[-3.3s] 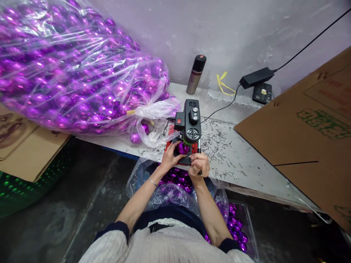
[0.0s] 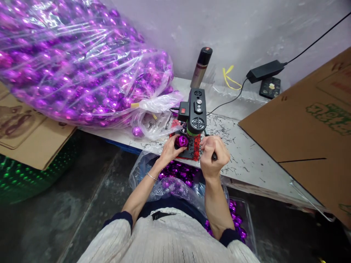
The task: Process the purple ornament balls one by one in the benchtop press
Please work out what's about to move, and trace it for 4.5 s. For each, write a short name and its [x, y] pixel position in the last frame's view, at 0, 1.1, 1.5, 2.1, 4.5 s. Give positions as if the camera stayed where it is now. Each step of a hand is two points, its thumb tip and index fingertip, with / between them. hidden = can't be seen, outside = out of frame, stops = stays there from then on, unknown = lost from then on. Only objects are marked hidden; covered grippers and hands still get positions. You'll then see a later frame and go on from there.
black press lever handle: [212, 151] [203, 157] stops
left hand: [186, 148]/[181, 135] [188, 151]/[185, 136] [188, 151]/[186, 136] [188, 151]/[186, 136] [179, 113]/[178, 115]
right hand: [208, 142]/[200, 148] [200, 153]/[194, 156] [200, 154]/[193, 157] [200, 156]/[193, 158] [202, 150]/[194, 156]

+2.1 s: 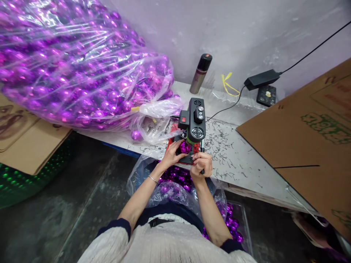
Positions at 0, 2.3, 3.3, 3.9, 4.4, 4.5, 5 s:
black press lever handle: [202, 164] [205, 164] [211, 160] [210, 161] [202, 163] stops
left hand: [188, 155]/[185, 140] [179, 117]/[178, 119] [184, 151]/[180, 139] [189, 152]/[184, 139] stops
right hand: [200, 162]/[193, 163] [202, 157]/[194, 163] [208, 151]/[200, 158] [205, 153]/[198, 158] [199, 161]/[193, 163] stops

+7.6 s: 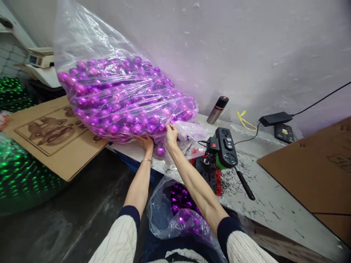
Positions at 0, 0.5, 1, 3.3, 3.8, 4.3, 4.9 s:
large plastic bag of purple balls: [125, 99] [125, 97] [119, 96] [149, 102] [148, 102] [147, 98] [147, 101]
small clear bag of purple balls: [180, 208] [180, 208] [180, 208] [180, 208] [180, 208] [180, 208] [195, 217]
left hand: [145, 134]/[135, 135] [125, 137]/[108, 138] [140, 120]/[128, 120] unknown

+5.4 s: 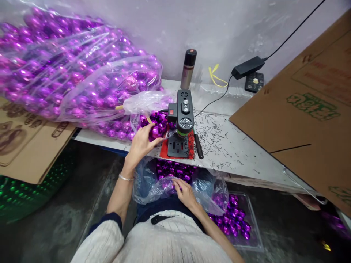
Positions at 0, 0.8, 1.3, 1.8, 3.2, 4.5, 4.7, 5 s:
purple ornament ball: [155, 132] [168, 146] [177, 142] [180, 142] [181, 142] hidden hidden hidden
purple ornament ball: hidden hidden hidden hidden hidden [146, 131] [158, 139] [171, 140]
black press lever handle: [199, 147] [199, 147] [199, 147] [199, 147] [192, 155] [197, 152] [200, 150] [199, 150]
left hand: [161, 139]/[155, 124] [171, 147]/[166, 140] [182, 147]/[176, 136] [184, 148]/[177, 136] [183, 147]/[178, 136] [155, 138]/[147, 125] [153, 137]/[160, 137] [173, 142]/[169, 136]
right hand: [176, 183]/[170, 181] [179, 184]/[174, 182] [181, 185]/[176, 182] [192, 153]/[200, 143] [191, 152]/[186, 157] [194, 145]/[187, 151] [196, 142]/[190, 149] [196, 142]/[189, 149]

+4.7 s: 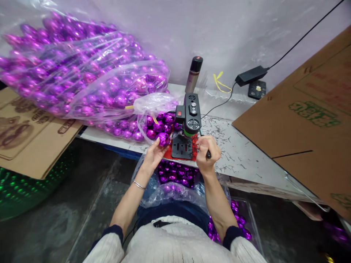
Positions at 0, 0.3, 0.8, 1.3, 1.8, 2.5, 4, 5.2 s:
purple ornament ball: [163, 140] [175, 142] [184, 143] [184, 144] [185, 144] [184, 144] hidden hidden
purple ornament ball: hidden hidden hidden hidden hidden hidden [153, 138] [183, 144]
black press lever handle: [207, 150] [206, 151] [207, 152] [207, 153] [201, 156] [201, 156] [204, 152] [203, 154]
left hand: [159, 137]/[165, 138] [178, 143]/[173, 137] [188, 150]/[182, 138] [188, 150]/[182, 138] [188, 150]/[182, 138] [187, 149]/[182, 138] [151, 132]/[152, 129] [186, 150]/[181, 137]
right hand: [203, 142]/[197, 149] [203, 143]/[196, 149] [202, 144]/[196, 150] [202, 144]/[196, 151] [196, 153]/[192, 156] [197, 153]/[193, 156] [201, 146]/[194, 153] [199, 147]/[194, 153]

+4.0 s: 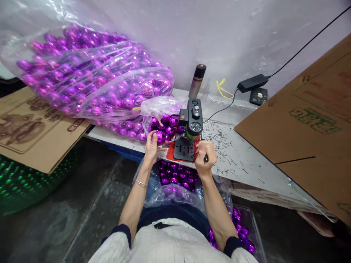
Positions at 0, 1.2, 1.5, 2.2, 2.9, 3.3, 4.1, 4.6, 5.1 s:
purple ornament ball: [157, 137] [186, 145] [187, 144] [186, 143] [185, 145] [180, 164] hidden hidden hidden
purple ornament ball: hidden hidden hidden hidden hidden hidden [175, 145] [185, 145] [187, 145]
left hand: [155, 132]/[156, 130] [188, 152]/[183, 139] [190, 153]/[185, 139] [190, 153]/[185, 141] [189, 153]/[184, 140] [170, 148]/[171, 139] [177, 145]/[174, 141] [189, 150]/[182, 140] [189, 152]/[183, 141]
right hand: [203, 147]/[196, 153] [202, 148]/[196, 153] [201, 148]/[196, 154] [200, 155]/[194, 158] [207, 144]/[199, 151] [204, 145]/[198, 153] [206, 140]/[199, 147] [205, 142]/[199, 149] [205, 144]/[198, 150]

